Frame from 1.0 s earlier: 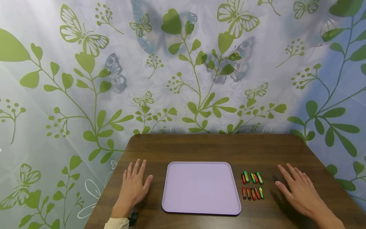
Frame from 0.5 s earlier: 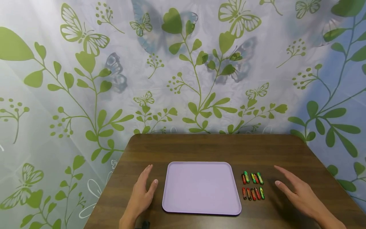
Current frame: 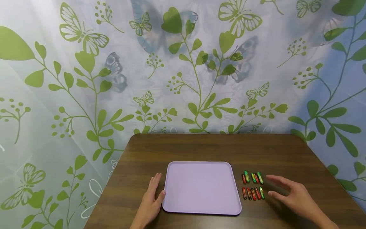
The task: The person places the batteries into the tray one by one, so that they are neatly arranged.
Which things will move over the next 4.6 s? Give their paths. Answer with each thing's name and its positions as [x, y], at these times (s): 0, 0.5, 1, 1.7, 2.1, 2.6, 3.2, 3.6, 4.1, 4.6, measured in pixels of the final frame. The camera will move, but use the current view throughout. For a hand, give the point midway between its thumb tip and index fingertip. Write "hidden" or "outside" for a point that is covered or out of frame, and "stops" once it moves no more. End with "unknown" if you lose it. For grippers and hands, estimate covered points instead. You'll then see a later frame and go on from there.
green and yellow battery: [262, 193] [262, 193] [261, 192] [256, 185] [238, 177] [217, 172] [192, 173] [178, 178] [169, 184] [167, 184]
left hand: [165, 183] [168, 191] [169, 195] stops
right hand: [271, 186] [265, 192] [264, 193] [259, 186] [241, 178] [219, 172] [194, 174] [180, 179] [170, 185] [168, 185]

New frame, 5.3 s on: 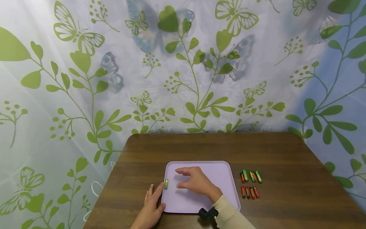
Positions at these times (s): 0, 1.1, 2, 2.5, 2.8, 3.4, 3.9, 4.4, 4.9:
right hand: [178, 180] [221, 180] [255, 187] [258, 193] stops

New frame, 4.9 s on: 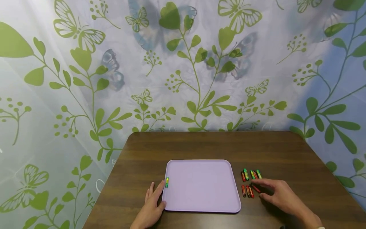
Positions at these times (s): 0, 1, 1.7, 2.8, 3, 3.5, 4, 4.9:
red and black battery: [256, 188] [255, 189] [253, 189] [240, 184] [231, 180] [203, 171] [181, 174] [169, 182]
right hand: [259, 191] [262, 196] [255, 190] [242, 184] [232, 180] [205, 172] [182, 174] [169, 183]

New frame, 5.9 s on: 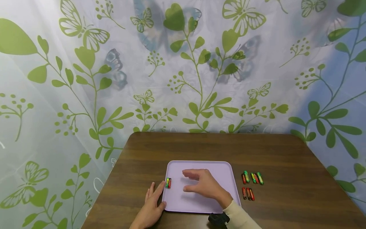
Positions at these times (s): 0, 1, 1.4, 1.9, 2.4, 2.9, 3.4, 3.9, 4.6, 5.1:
red and black battery: [252, 194] [252, 194] [252, 194] [252, 194] [252, 195] [253, 193] [246, 186] [224, 179] [196, 176] [179, 180]
right hand: [185, 182] [230, 185] [248, 190] [254, 193] [252, 194] [254, 193] [247, 185] [226, 179] [198, 176] [180, 181]

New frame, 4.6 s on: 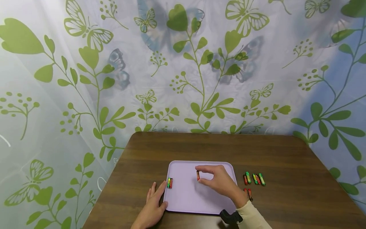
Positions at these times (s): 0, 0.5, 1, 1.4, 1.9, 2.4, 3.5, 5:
red and black battery: [198, 176] [180, 180] [175, 182] stops
right hand: [200, 176] [181, 181] [176, 183] [173, 183] [176, 181] [187, 181] [223, 187] [251, 194]

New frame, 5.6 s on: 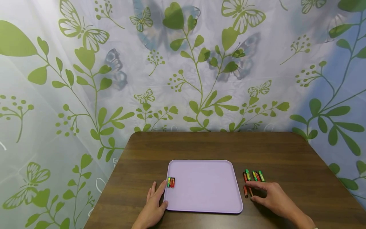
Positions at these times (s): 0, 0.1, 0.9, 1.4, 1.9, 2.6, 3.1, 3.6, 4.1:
red and black battery: [250, 191] [250, 191] [248, 188] [230, 181] [215, 177] [197, 178] [188, 180] [180, 182] [175, 182]
right hand: [251, 193] [251, 193] [248, 189] [232, 181] [217, 178] [198, 179] [189, 180] [180, 183] [175, 183]

